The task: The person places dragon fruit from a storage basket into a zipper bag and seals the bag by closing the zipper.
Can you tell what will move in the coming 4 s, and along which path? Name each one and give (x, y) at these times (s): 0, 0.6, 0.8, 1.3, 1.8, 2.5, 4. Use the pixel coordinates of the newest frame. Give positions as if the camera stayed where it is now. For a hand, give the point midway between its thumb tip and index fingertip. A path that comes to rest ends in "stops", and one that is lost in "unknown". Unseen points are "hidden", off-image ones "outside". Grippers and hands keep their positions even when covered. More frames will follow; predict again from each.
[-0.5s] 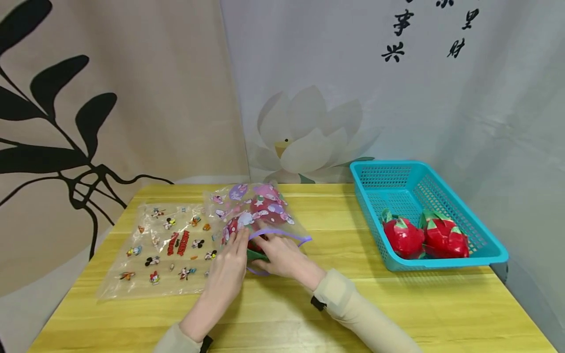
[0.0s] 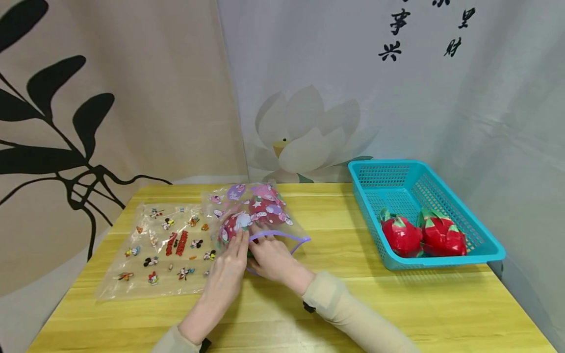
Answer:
red dragon fruit: (240, 228) (238, 225) (238, 223) (237, 220) (237, 217) (236, 217) (229, 214)
right hand: (239, 245) (237, 244) (236, 243) (234, 242) (232, 241) (233, 239) (226, 224)

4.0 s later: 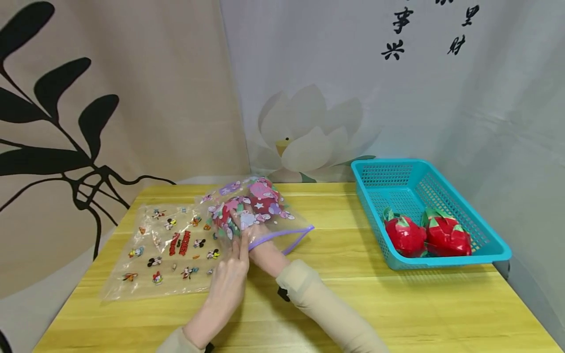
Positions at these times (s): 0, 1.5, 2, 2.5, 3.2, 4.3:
left hand: (233, 247) (237, 245) (237, 247) (240, 243) (240, 244) (225, 261)
right hand: (229, 224) (232, 236) unknown

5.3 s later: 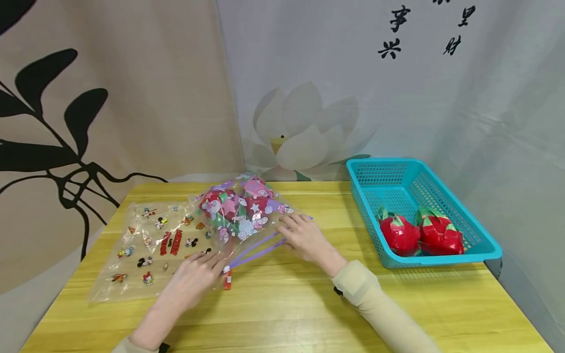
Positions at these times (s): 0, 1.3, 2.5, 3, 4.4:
left hand: (222, 268) (208, 261) (212, 263) (211, 263) (217, 236)
right hand: (273, 235) (218, 259) (260, 234) (283, 225) (346, 201)

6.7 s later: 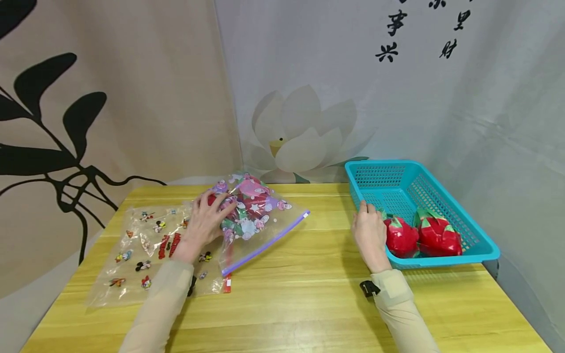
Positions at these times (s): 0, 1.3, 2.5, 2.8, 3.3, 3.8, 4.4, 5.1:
clear zipper bag with purple zip: (249, 216) (170, 208) (158, 210) stops
clear Mickey bag with red zip: (154, 255) (154, 255) (154, 255) (151, 269) (150, 268) (121, 256) (164, 227) (251, 193)
red dragon fruit: (224, 209) (137, 214) (139, 224) stops
left hand: (227, 219) (158, 216) (218, 265) (215, 267) (198, 260) (174, 229) (150, 194) (206, 174)

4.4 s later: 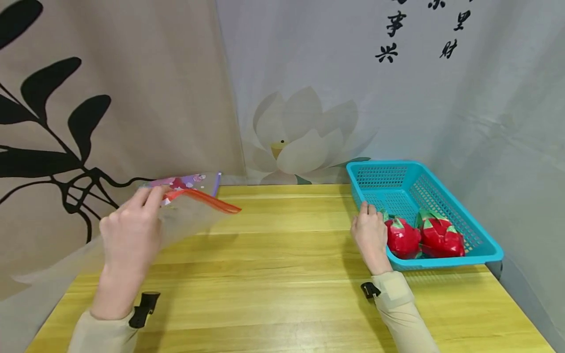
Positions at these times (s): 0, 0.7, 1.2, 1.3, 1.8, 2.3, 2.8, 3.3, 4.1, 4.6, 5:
clear Mickey bag with red zip: (163, 226) (250, 191) (282, 218) (279, 219) (276, 228) (276, 226) (276, 222) (275, 216) stops
left hand: (152, 194) (206, 174) (266, 232) (261, 239) (249, 266) (257, 269) (254, 256) (256, 240) (256, 219) (256, 217) (264, 221)
right hand: (355, 208) (354, 209) (354, 208) (354, 208) (354, 208) (354, 208) (351, 209) (297, 240) (286, 246) (286, 250) (281, 253)

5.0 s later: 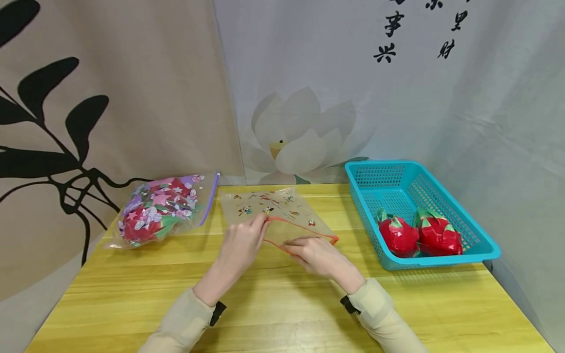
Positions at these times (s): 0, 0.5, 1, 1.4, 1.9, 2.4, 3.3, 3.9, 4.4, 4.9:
red dragon fruit: (438, 236) (438, 236) (438, 236) (438, 236) (438, 236) (439, 235) (438, 232) (437, 204) (400, 204) (370, 226)
left hand: (263, 221) (251, 213) (256, 216) (256, 215) (256, 217) (256, 218) (255, 218) (255, 216) (254, 214) (255, 211)
right hand: (281, 252) (284, 255) (286, 252) (332, 218) (415, 204) (423, 221) (424, 218) (424, 190) (388, 192) (355, 216)

